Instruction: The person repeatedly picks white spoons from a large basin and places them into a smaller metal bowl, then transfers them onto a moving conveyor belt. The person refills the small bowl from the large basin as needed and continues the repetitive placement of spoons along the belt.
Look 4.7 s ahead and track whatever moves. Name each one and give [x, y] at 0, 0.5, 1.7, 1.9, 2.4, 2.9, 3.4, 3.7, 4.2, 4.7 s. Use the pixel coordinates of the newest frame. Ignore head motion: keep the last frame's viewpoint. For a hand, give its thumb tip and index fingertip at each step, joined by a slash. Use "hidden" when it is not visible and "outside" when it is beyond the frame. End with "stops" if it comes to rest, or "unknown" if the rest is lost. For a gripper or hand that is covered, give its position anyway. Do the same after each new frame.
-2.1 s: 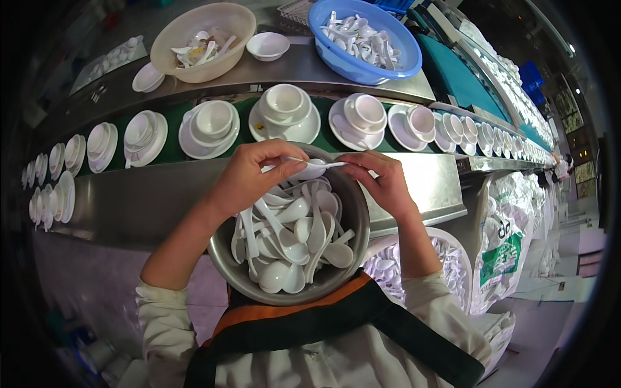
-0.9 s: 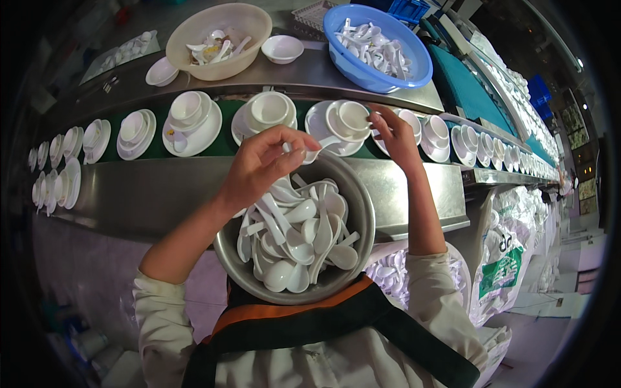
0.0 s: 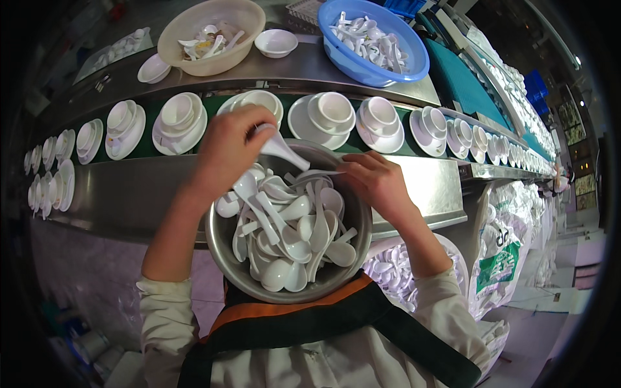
white soup spoon: [316, 175] [348, 138] [227, 146] [227, 146] [227, 146] [227, 146] hidden hidden hidden hidden
white soup spoon: [280, 148] [249, 134] [167, 157] [167, 157] [167, 157] hidden hidden hidden hidden hidden
white soup spoon: hidden hidden [320, 145] [366, 144] [299, 141] [209, 142] [209, 142] [209, 142] hidden hidden
white soup spoon: hidden hidden hidden hidden [330, 132] [354, 136] [314, 135] [278, 136] stops
white soup spoon: hidden hidden hidden hidden hidden [309, 190] [332, 154] [358, 143] [321, 138] [321, 138]
white soup spoon: hidden hidden hidden hidden hidden hidden hidden hidden [320, 187] [305, 125]
white soup spoon: hidden hidden hidden hidden hidden hidden [331, 225] [331, 225] [322, 232] [361, 146]
left hand: [271, 132]/[271, 125] [247, 119]/[250, 115] [313, 155]/[308, 137] [307, 199]/[289, 189] [323, 135]/[324, 133] [312, 199]/[314, 190] [318, 137]/[316, 119] [323, 196]/[324, 180] [310, 198]/[305, 189] [291, 135]/[281, 134]
right hand: [348, 180]/[344, 167] [365, 129]/[367, 125] [355, 152]/[345, 147] [372, 143]/[371, 140] [347, 159]/[336, 153] [368, 143]/[361, 137] [350, 167]/[345, 156] [361, 144]/[363, 139] [334, 211]/[335, 191] [377, 135]/[377, 138]

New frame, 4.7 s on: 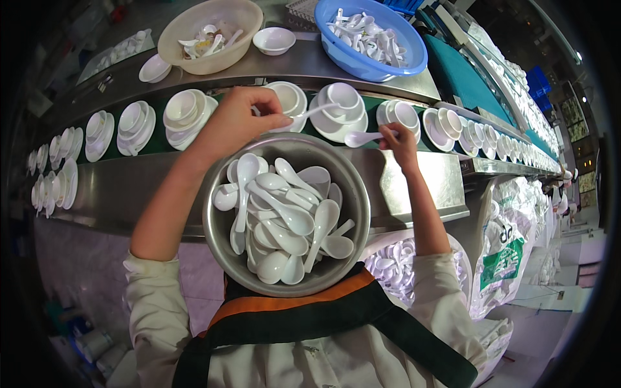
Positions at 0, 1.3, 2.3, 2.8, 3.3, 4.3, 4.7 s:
white soup spoon: [304, 115] [212, 130] hidden hidden hidden hidden hidden
white soup spoon: hidden hidden [294, 146] [221, 135] [191, 133] hidden hidden
white soup spoon: hidden hidden [358, 138] [315, 124] [315, 124] hidden hidden
white soup spoon: hidden hidden hidden [245, 185] [243, 189] [326, 133] [291, 117]
left hand: [288, 125]/[278, 124] [297, 106]/[290, 103] [282, 144]/[281, 140] [217, 116]/[218, 120] [239, 164]/[251, 160] [257, 165]/[265, 157] [255, 145]/[252, 141]
right hand: [380, 126]/[380, 130] [329, 126]/[320, 122] [363, 150]/[363, 142] [324, 130]/[327, 119] [367, 124]/[365, 120] [329, 128]/[335, 125] [317, 126]/[318, 115]

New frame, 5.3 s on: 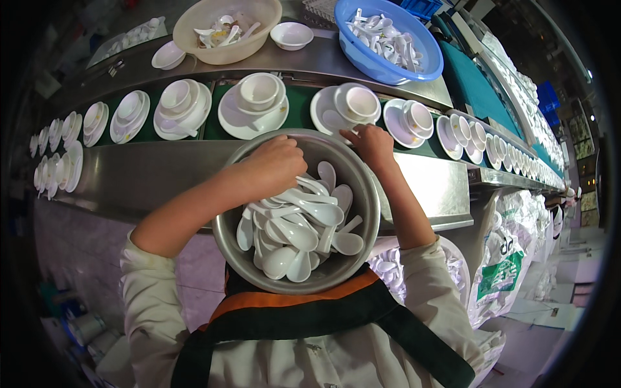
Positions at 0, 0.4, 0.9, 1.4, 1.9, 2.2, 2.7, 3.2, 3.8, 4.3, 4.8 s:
white soup spoon: hidden [328, 142] [332, 125] hidden hidden hidden hidden hidden hidden hidden hidden
white soup spoon: hidden [319, 165] [311, 143] [352, 126] [306, 120] [306, 120] [306, 120] hidden hidden hidden hidden
white soup spoon: hidden hidden hidden hidden [331, 160] [356, 133] hidden hidden hidden hidden hidden
white soup spoon: hidden hidden hidden hidden hidden [313, 177] [314, 143] [337, 118] [290, 114] [290, 114] hidden
white soup spoon: hidden hidden hidden hidden hidden hidden [295, 199] [301, 192] [365, 134] hidden hidden
white soup spoon: hidden hidden hidden hidden hidden hidden hidden hidden hidden [302, 194] [277, 86]
white soup spoon: hidden hidden hidden hidden hidden hidden hidden [329, 203] [329, 203] [328, 200] [375, 137]
left hand: [292, 180]/[291, 175] [311, 145]/[308, 137] [303, 121]/[302, 115] [312, 160]/[305, 141] [311, 167]/[303, 156] [304, 184]/[297, 165] [314, 142]/[302, 141] [283, 197]/[277, 192] [297, 173]/[304, 162] [280, 177]/[285, 175] [274, 92]/[277, 91]
right hand: [346, 133]/[361, 139] [339, 151]/[335, 138] [356, 125]/[356, 125] [367, 131]/[365, 130] [348, 159]/[344, 145] [372, 137]/[372, 135] [344, 128]/[338, 122] [357, 127]/[365, 123] [372, 129]/[370, 131] [349, 177]/[333, 162] [373, 166]/[376, 157]

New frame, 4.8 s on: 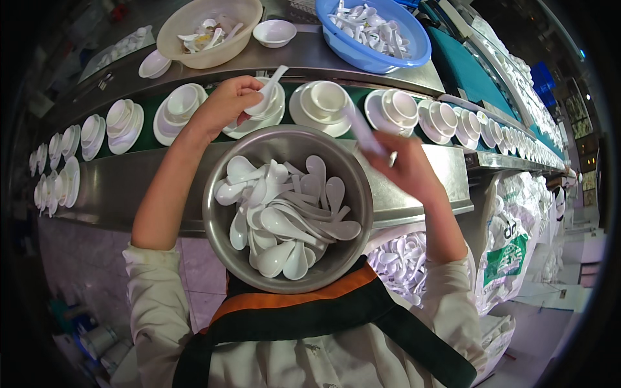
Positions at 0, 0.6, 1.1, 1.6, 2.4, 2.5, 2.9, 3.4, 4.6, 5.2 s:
white soup spoon: [265, 92] [235, 119] hidden hidden hidden hidden hidden hidden hidden hidden
white soup spoon: [365, 134] [377, 110] hidden hidden hidden hidden hidden hidden hidden hidden
white soup spoon: hidden hidden [305, 189] [336, 123] hidden hidden hidden hidden hidden hidden
white soup spoon: hidden hidden hidden [275, 179] [354, 120] [374, 115] [371, 120] [371, 120] hidden hidden
white soup spoon: hidden hidden hidden hidden hidden [333, 231] [331, 205] [379, 138] hidden hidden
white soup spoon: hidden hidden hidden hidden hidden hidden hidden [301, 164] [335, 151] [396, 132]
white soup spoon: hidden hidden hidden hidden hidden hidden hidden [308, 171] [293, 145] [320, 153]
left hand: [262, 98]/[266, 97] [239, 124]/[236, 119] [225, 116]/[221, 117] [265, 193]/[260, 184] [345, 142]/[341, 136] [336, 181]/[336, 162] [302, 220]/[304, 209] [305, 186]/[298, 181] [318, 113]/[327, 131] [327, 108]/[335, 149]
right hand: [365, 162]/[368, 154] [379, 125]/[386, 124] [354, 131]/[359, 122] [356, 153]/[358, 152] [366, 138]/[366, 131] [382, 132]/[382, 128] [383, 137]/[384, 123] [390, 149]/[389, 140] [377, 135]/[374, 127] [401, 133]/[401, 131]

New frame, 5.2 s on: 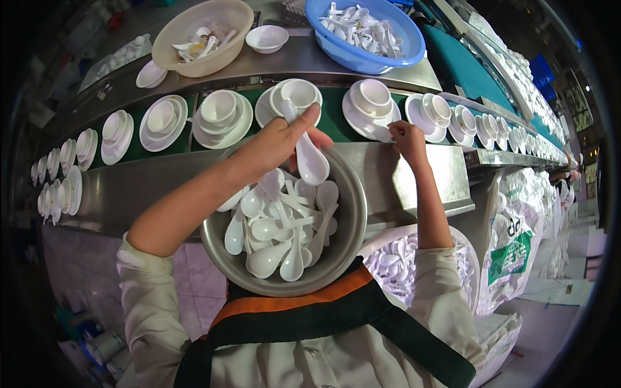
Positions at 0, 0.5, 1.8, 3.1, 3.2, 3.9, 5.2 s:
round metal bowl: [283, 213] [283, 213] [283, 213] [283, 213] [283, 213] [283, 213] [243, 217]
white soup spoon: [308, 150] [351, 126] hidden hidden hidden hidden hidden
white soup spoon: hidden hidden [316, 167] [334, 135] [334, 135] [334, 135] hidden
white soup spoon: hidden hidden hidden [343, 159] [346, 154] [386, 129] hidden
white soup spoon: hidden hidden hidden [317, 151] [321, 134] [292, 167] [261, 181]
left hand: [312, 106]/[323, 146] [310, 98]/[331, 127] [284, 160]/[285, 158] [324, 152]/[316, 153] [324, 147]/[315, 149] [298, 159]/[283, 162] [229, 201]/[230, 194]
right hand: [391, 130]/[391, 128] [372, 137]/[368, 133] [391, 128]/[393, 125] [358, 148]/[354, 141] [363, 143]/[358, 138] [390, 131]/[392, 122] [322, 231]/[316, 217]

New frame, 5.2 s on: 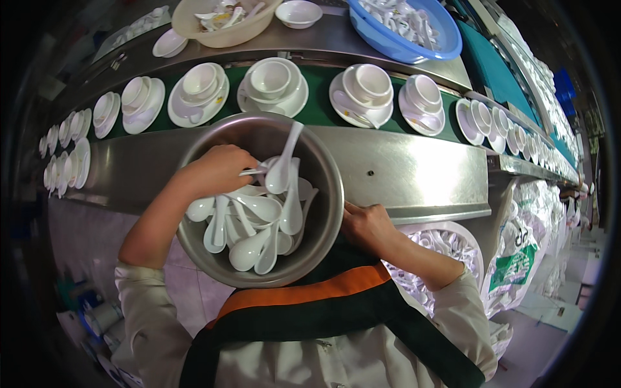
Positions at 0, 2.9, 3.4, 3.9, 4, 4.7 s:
round metal bowl: [260, 200] [357, 189] stops
white soup spoon: hidden [402, 181] [450, 170] [486, 160] [485, 143] [416, 109]
left hand: [246, 181]/[248, 174] [394, 200]/[390, 191] [444, 178]/[437, 175] [488, 164]/[477, 163] [492, 142]/[480, 147] [453, 118]/[449, 110]

